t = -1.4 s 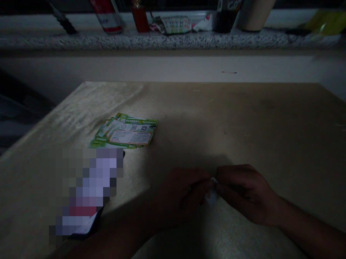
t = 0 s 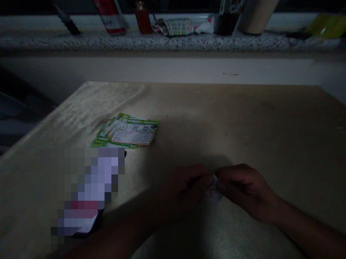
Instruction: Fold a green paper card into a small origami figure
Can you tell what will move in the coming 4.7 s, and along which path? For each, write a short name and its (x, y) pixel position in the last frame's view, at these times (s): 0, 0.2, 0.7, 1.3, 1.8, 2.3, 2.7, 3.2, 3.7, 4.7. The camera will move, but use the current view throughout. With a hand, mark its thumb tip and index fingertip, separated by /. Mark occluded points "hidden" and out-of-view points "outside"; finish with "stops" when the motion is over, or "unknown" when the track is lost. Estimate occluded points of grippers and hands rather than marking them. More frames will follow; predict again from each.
small folded printed paper card: (213, 189) (213, 190) (212, 187) (211, 187) (212, 189) (210, 183) (208, 177) (212, 178) (212, 174) (215, 177)
left hand: (216, 180)/(211, 197) (216, 180)/(212, 196) (213, 178)/(209, 194) (215, 177)/(210, 191) (211, 183)/(213, 189) (212, 172)/(209, 180) (206, 165)/(203, 172) (209, 178)/(206, 181) (215, 186)/(214, 177) (215, 184)/(219, 177)
right hand: (216, 185)/(226, 199) (218, 188)/(232, 202) (216, 184)/(224, 198) (217, 186)/(232, 200) (214, 181)/(225, 198) (212, 176)/(219, 193) (219, 188)/(214, 178) (218, 183)/(219, 183) (221, 178)/(224, 177) (222, 180)/(217, 185)

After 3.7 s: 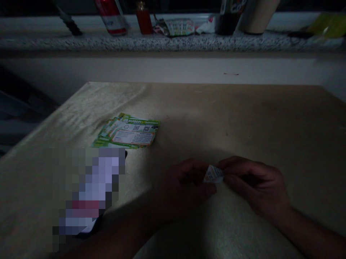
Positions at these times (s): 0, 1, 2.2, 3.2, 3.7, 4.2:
small folded printed paper card: (214, 175) (216, 178) (217, 187) (216, 186) (217, 181) (213, 184)
left hand: (217, 187)/(215, 177) (216, 184)/(220, 177) (218, 196)/(211, 213) (217, 191)/(203, 209) (215, 185)/(199, 199) (213, 189)/(205, 196)
right hand: (223, 178)/(225, 177) (223, 180)/(219, 186) (220, 188)/(227, 205) (221, 195)/(231, 211) (221, 188)/(223, 198) (221, 187)/(218, 194)

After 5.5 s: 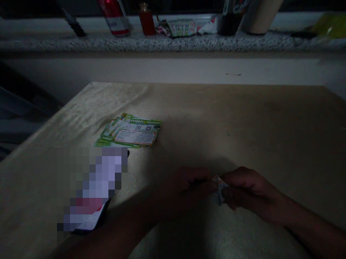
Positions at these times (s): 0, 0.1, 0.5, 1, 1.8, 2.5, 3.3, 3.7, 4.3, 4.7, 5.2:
small folded printed paper card: (221, 189) (220, 185) (218, 181) (214, 179) (213, 185) (214, 188) (226, 161) (237, 175) (226, 183) (215, 171) (217, 176)
left hand: (219, 187)/(217, 199) (218, 184)/(214, 183) (212, 186)/(216, 182) (213, 183)/(213, 186) (213, 184)/(211, 187) (210, 176)/(207, 181) (204, 174)/(204, 180) (229, 205)/(228, 213) (228, 189)/(223, 191) (217, 175)/(211, 176) (222, 182)/(215, 181)
right hand: (222, 193)/(230, 210) (222, 189)/(228, 205) (221, 179)/(228, 193) (219, 180)/(219, 183) (215, 184)/(218, 192) (218, 176)/(220, 189) (241, 152)/(237, 154) (246, 153)/(243, 159) (226, 169)/(226, 168) (220, 175)/(226, 189) (221, 180)/(224, 192)

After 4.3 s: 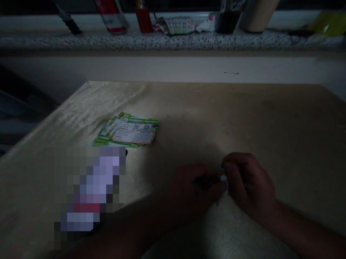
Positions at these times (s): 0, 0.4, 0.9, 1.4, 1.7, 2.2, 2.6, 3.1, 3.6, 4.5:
small folded printed paper card: (223, 181) (212, 169) (215, 174) (212, 177) (213, 182) (213, 186) (215, 193) (214, 199) (214, 198) (219, 194)
left hand: (226, 187)/(221, 189) (214, 173)/(209, 174) (219, 180)/(213, 179) (217, 182)/(214, 182) (218, 182)/(216, 181) (217, 185)/(214, 180) (219, 187)/(212, 184) (215, 184)/(210, 184) (212, 182)/(210, 184) (207, 178)/(206, 181)
right hand: (224, 167)/(224, 166) (218, 174)/(224, 187) (219, 178)/(222, 190) (216, 182)/(225, 196) (217, 184)/(224, 198) (217, 184)/(222, 198) (217, 183)/(226, 197) (215, 183)/(231, 197) (214, 184)/(233, 197) (219, 181)/(231, 197)

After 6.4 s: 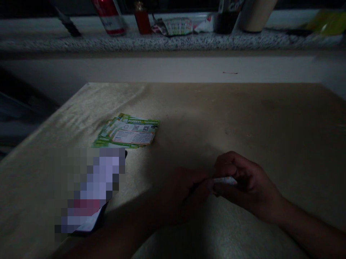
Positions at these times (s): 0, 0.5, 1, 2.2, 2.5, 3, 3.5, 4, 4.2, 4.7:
small folded printed paper card: (223, 181) (223, 179) (225, 178) (221, 169) (222, 169) (222, 172) (221, 175) (220, 176) (219, 178) (218, 180)
left hand: (214, 185)/(208, 202) (213, 186)/(203, 202) (210, 181)/(204, 188) (210, 179)/(206, 181) (209, 178)/(207, 181) (208, 179)/(206, 182) (207, 181)/(206, 184) stops
right hand: (215, 187)/(223, 181) (215, 185)/(217, 170) (216, 181)/(223, 165) (217, 174)/(233, 161) (215, 178)/(233, 164) (214, 180)/(232, 168) (213, 182)/(230, 170) (212, 183)/(227, 173) (211, 183)/(227, 174) (211, 186)/(226, 176)

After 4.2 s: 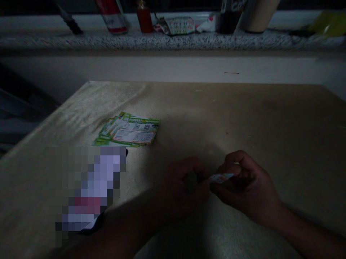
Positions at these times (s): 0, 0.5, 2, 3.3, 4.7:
small folded printed paper card: (220, 178) (219, 180) (212, 181) (210, 171) (208, 175)
left hand: (209, 183)/(206, 185) (208, 182)/(207, 183) (209, 173)/(207, 175) (216, 181)/(209, 164) (204, 172)/(205, 155)
right hand: (212, 183)/(228, 174) (212, 185)/(227, 176) (212, 179)/(230, 171) (215, 170)/(228, 168) (213, 170)/(218, 162)

